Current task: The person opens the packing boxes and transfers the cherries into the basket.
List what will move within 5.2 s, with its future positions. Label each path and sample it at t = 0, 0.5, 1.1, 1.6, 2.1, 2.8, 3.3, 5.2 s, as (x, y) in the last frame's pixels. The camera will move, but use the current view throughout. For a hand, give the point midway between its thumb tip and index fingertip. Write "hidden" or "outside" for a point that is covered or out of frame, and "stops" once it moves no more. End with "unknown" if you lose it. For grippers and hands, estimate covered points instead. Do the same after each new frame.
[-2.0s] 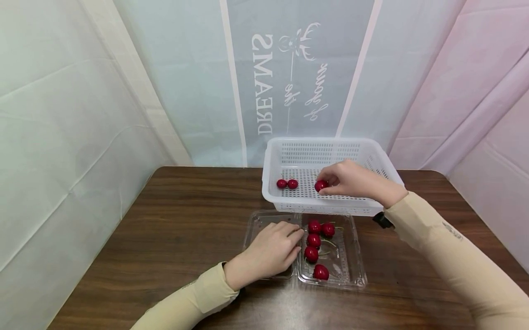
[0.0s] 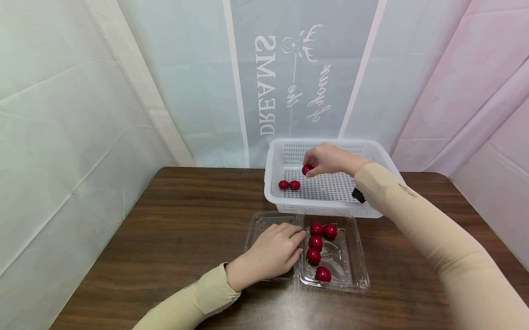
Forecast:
red cherry: (308, 170) (306, 169) (305, 171) (305, 175) (307, 178) (306, 182) stops
right hand: (311, 174) (310, 172) (309, 175) (310, 177) (311, 180) (311, 184) (310, 185) (309, 177)

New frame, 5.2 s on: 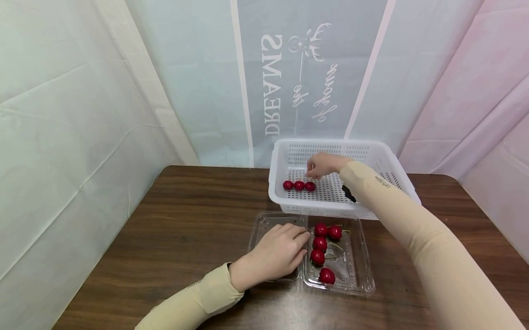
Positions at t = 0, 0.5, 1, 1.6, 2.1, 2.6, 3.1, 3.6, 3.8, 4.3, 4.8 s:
right hand: (314, 177) (317, 176) (318, 176) (327, 182) (332, 188) (338, 198) (337, 212) (337, 231) (337, 239) (334, 258) (337, 275)

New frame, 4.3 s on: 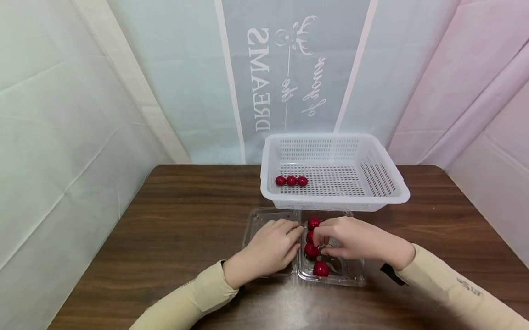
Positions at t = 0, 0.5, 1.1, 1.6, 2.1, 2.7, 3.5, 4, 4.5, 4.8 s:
red cherry: (321, 269) (321, 269) (320, 270) (319, 269) (319, 268) (325, 260) (336, 246) (339, 236) (342, 225) (340, 218)
right hand: (325, 253) (329, 270) (326, 275) (324, 275) (325, 273) (330, 264) (341, 252) (343, 242) (345, 229) (345, 224)

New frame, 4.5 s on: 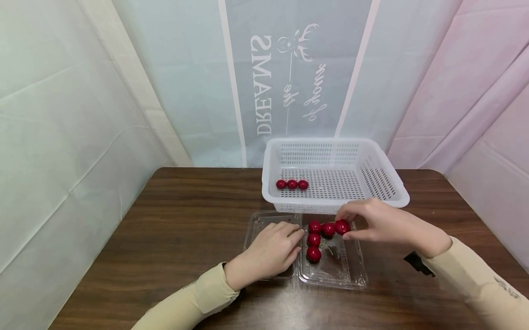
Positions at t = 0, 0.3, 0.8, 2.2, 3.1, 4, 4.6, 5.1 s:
red cherry: (342, 227) (341, 221) (338, 213) (328, 186) (320, 175) (314, 170) stops
right hand: (345, 232) (345, 226) (342, 217) (332, 191) (323, 180) (319, 173) stops

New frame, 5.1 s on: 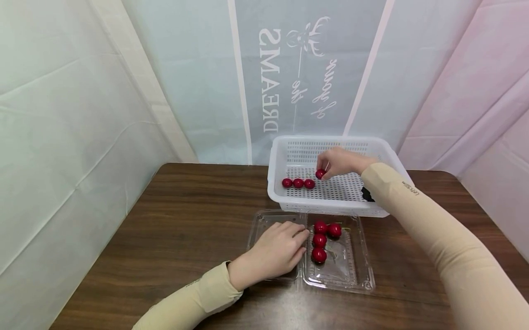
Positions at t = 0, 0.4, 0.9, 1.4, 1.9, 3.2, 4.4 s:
red cherry: (321, 173) (321, 175) (321, 178) (320, 180) (320, 182) stops

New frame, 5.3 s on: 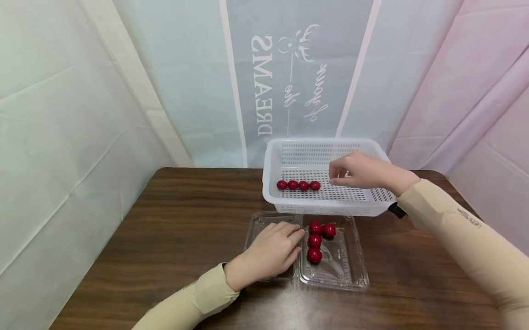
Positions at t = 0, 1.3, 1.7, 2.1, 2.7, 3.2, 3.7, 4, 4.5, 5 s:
right hand: (338, 184) (352, 214) (348, 226) (343, 232) (331, 241) (326, 247) (320, 255) (318, 258) (319, 264) (320, 264)

